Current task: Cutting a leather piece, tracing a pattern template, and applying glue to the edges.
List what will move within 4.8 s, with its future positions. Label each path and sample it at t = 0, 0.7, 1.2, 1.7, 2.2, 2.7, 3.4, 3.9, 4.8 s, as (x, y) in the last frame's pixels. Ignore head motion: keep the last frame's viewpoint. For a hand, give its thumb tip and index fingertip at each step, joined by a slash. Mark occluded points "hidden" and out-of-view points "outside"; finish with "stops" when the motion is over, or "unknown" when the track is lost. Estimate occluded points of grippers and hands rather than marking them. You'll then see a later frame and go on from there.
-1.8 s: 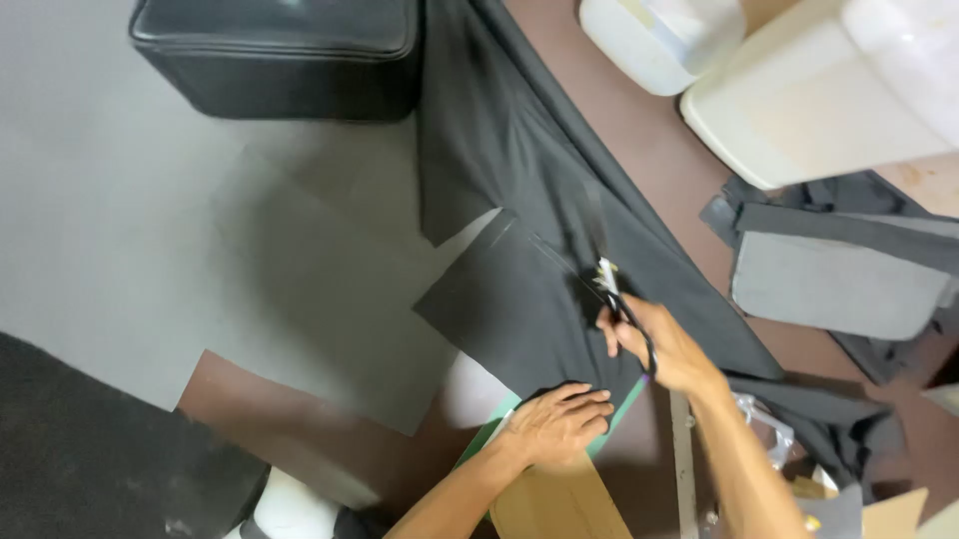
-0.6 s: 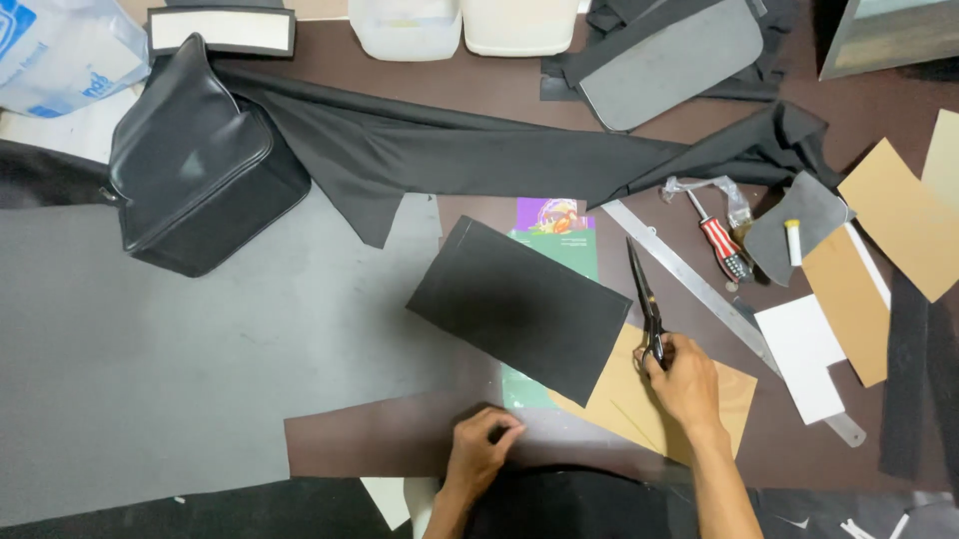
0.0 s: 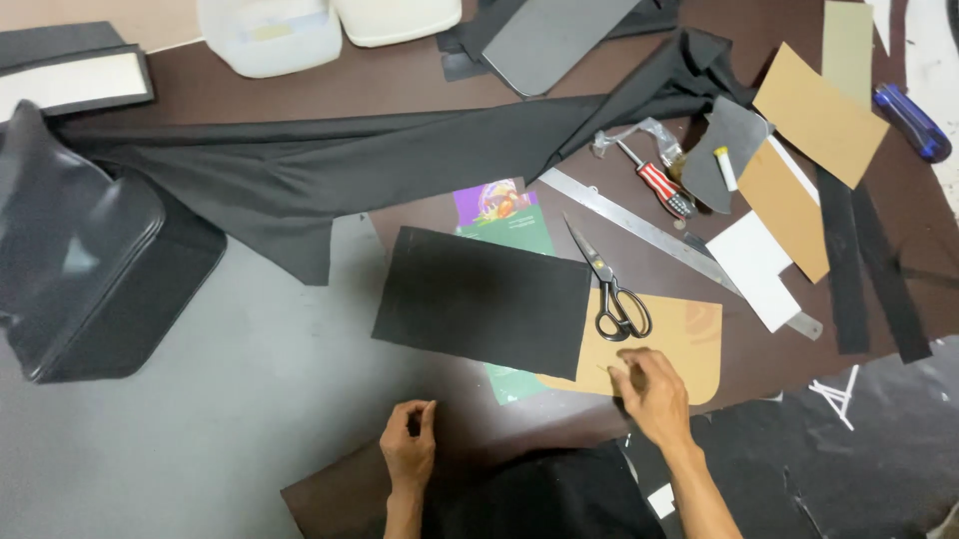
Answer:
black-handled scissors: (608, 284) (608, 284) (610, 281) (629, 269) stops
rectangular black fabric piece: (482, 302) (482, 302) (486, 303) (488, 301) (506, 359) (484, 352) (494, 355) stops
tan template with rounded corners: (629, 344) (629, 344) (629, 344) (629, 344) (629, 344) (629, 344) (629, 353) (814, 382) (768, 403)
thin yellow marking pen: (611, 370) (670, 280) (685, 282) stops
left hand: (430, 406)/(428, 408) (439, 384)/(429, 398) (569, 370)/(557, 351) (550, 358)/(545, 356) (405, 392)/(407, 372) (434, 408)/(380, 411) (524, 346)/(510, 314) (527, 355)/(495, 324) (543, 349)/(482, 320)
right hand: (613, 372)/(621, 359) (676, 286)/(678, 286) (611, 326)/(624, 291) (637, 318)/(650, 266) (584, 340)/(579, 318) (595, 311)/(603, 284) (699, 338)/(722, 335) (914, 341)/(934, 331) (873, 374)/(861, 358)

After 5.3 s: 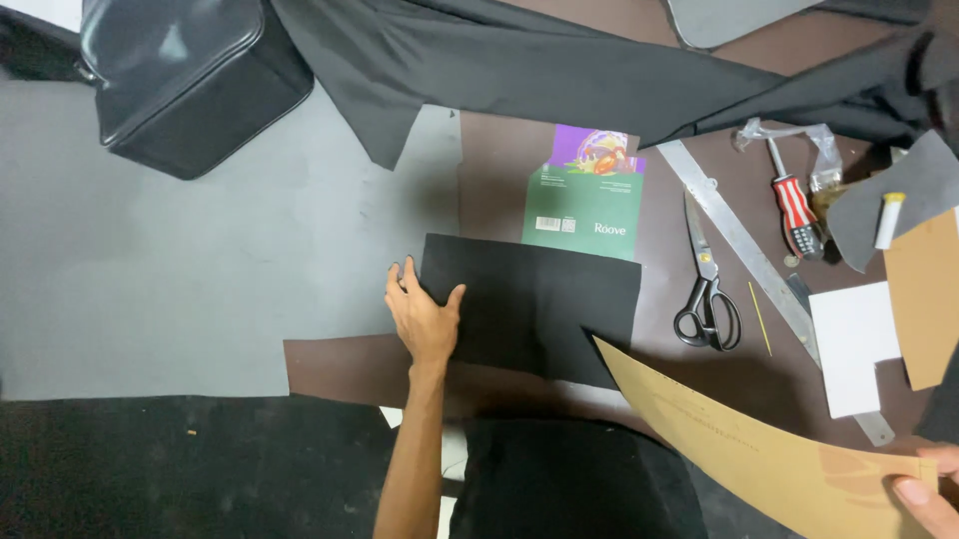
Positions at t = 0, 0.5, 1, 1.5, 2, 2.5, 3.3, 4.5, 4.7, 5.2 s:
rectangular black fabric piece: (527, 310) (480, 301) (359, 277) (319, 269) (316, 255) stops
tan template with rounded corners: (772, 457) (674, 444) (514, 410) (479, 397) (499, 397) (328, 308) (331, 258) stops
left hand: (460, 287)/(407, 261) (400, 274)/(392, 272) (292, 266)/(287, 252) (258, 263)/(242, 221) (244, 285)/(208, 239) (168, 281)/(250, 273) (249, 248)/(233, 243) stops
right hand: (904, 475)/(890, 492) (788, 453)/(780, 445) (613, 406)/(607, 411) (573, 390)/(571, 407) (601, 395)/(602, 401) (429, 248)/(422, 249) (417, 231)/(443, 223) (425, 229)/(454, 222) stops

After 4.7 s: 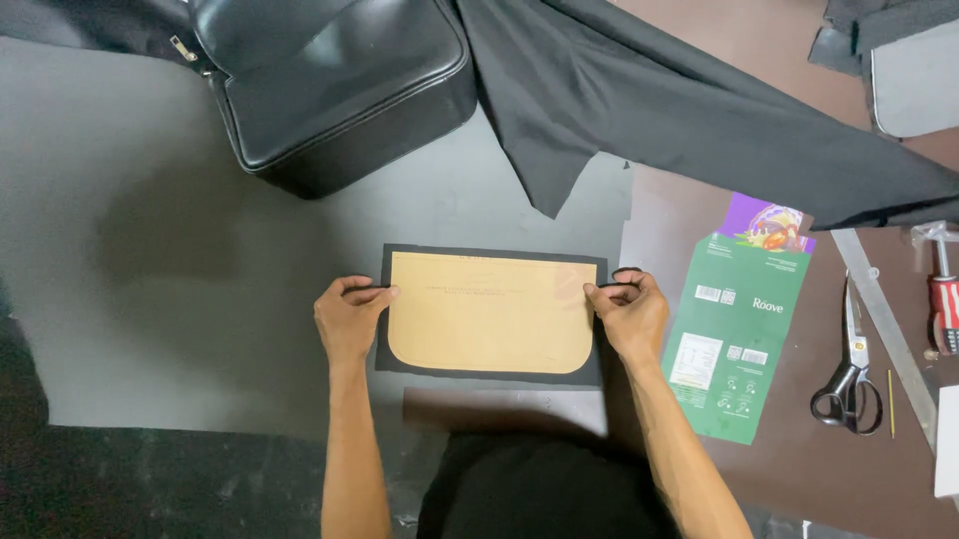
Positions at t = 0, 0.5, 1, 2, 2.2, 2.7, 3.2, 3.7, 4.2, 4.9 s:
thin yellow marking pen: (892, 403) (892, 403) (892, 403) (892, 403) (892, 403) (892, 403) (892, 403) (892, 403) (880, 386) (625, 258)
left hand: (397, 295)/(372, 285) (397, 295)/(372, 286) (397, 295)/(372, 285) (514, 325)/(480, 280) (524, 315)/(473, 279) (534, 313)/(458, 277) (541, 314)/(448, 279) (559, 316)/(449, 277) (554, 314)/(441, 274) (517, 297)/(437, 269)
right hand: (591, 289)/(619, 283) (592, 288)/(619, 282) (591, 289)/(617, 282) (591, 289)/(619, 283) (591, 290)/(617, 283) (592, 291)/(618, 282) (588, 291)/(616, 280) (692, 296)/(701, 291) (894, 403)/(898, 387) (638, 253)/(632, 257)

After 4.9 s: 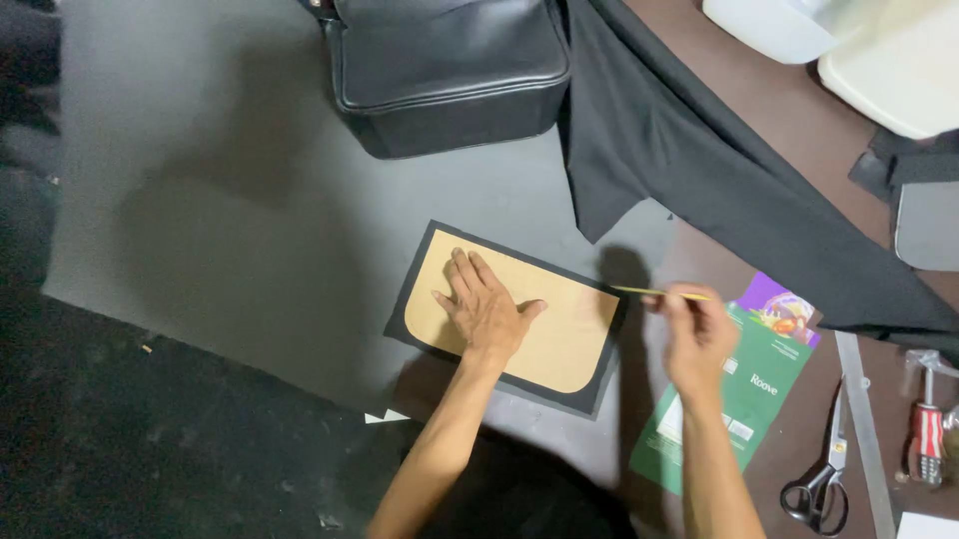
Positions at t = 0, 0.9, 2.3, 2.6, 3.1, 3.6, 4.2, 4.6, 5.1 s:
thin yellow marking pen: (659, 292) (447, 222) (550, 268) (562, 273) (583, 282) (609, 290) (640, 298) (653, 304) hidden
left hand: (540, 306)/(474, 258) (525, 307)/(468, 233) (540, 305)/(470, 250) (544, 302)/(526, 282) (562, 304)/(565, 303) (570, 320)/(578, 307) (564, 329)/(588, 301) (565, 331)/(588, 303) (542, 322)/(552, 290)
right hand: (671, 292)/(664, 294) (455, 223)/(449, 224) (556, 277)/(556, 284) (561, 274)/(558, 284) (591, 287)/(593, 300) (589, 285)/(587, 293) (635, 302)/(630, 307) (656, 309)/(651, 317) (646, 370)/(625, 367)

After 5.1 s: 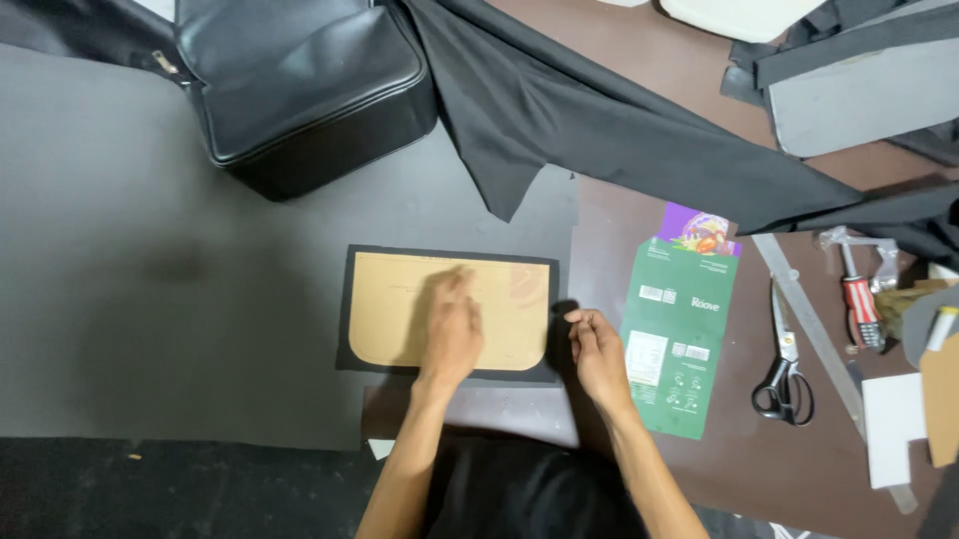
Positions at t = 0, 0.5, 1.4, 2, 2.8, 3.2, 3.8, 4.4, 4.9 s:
rectangular black fabric piece: (448, 313) (448, 313) (448, 309) (447, 309) (448, 307) (542, 307) (668, 317) (688, 357) (659, 348)
tan template with rounded corners: (448, 311) (461, 323) (671, 327) (779, 383) outside outside stops
thin yellow marking pen: hidden hidden (691, 475) (830, 520) (873, 521) (839, 448) hidden hidden (860, 396)
left hand: (472, 307)/(473, 273) (380, 323)/(354, 307) (388, 337)/(335, 309) (392, 330)/(390, 336) (404, 326)/(399, 322) (535, 258)/(536, 254) (711, 415)/(711, 396) (681, 351)/(673, 336) (594, 299)/(584, 292)
right hand: (584, 322)/(566, 325) (547, 338)/(548, 346) (697, 419)/(700, 417) (849, 478)/(848, 474) (906, 482)/(897, 481) (844, 435)/(826, 437) (836, 423)/(835, 413) (865, 406)/(877, 394) (727, 421)/(731, 413)

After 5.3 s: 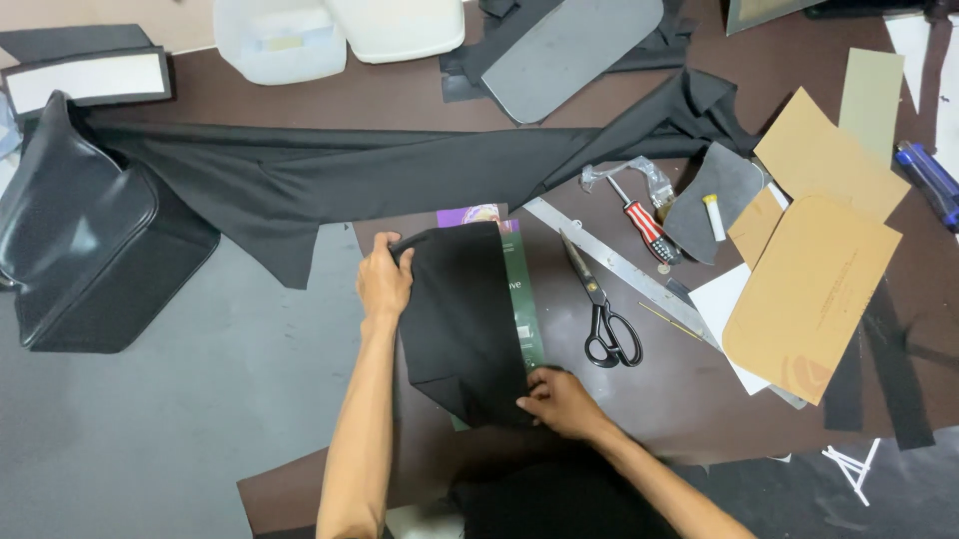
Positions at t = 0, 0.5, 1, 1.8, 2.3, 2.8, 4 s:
rectangular black fabric piece: (462, 322) (452, 312) stops
gray leather scrap: (712, 201) (712, 201) (712, 201) (712, 201) (630, 222) (832, 161) (727, 227)
white glue spreader with yellow tip: (715, 217) (715, 217) (715, 217) (733, 231) (756, 233) (922, 220) (712, 255)
small clear tub of yellow glue: hidden hidden hidden (686, 201) (619, 225) stops
left hand: (407, 254)/(396, 241) (482, 284)/(462, 243) (512, 290)/(480, 242) (700, 233)/(684, 155) (621, 261)/(587, 184) (604, 266)/(578, 195) (592, 256)/(593, 194)
right hand: (521, 404)/(525, 389) (516, 393)/(521, 389) (698, 258)/(698, 245) (702, 239)/(728, 229) (711, 226)/(709, 216) (901, 182)/(904, 197) (704, 278)/(715, 276)

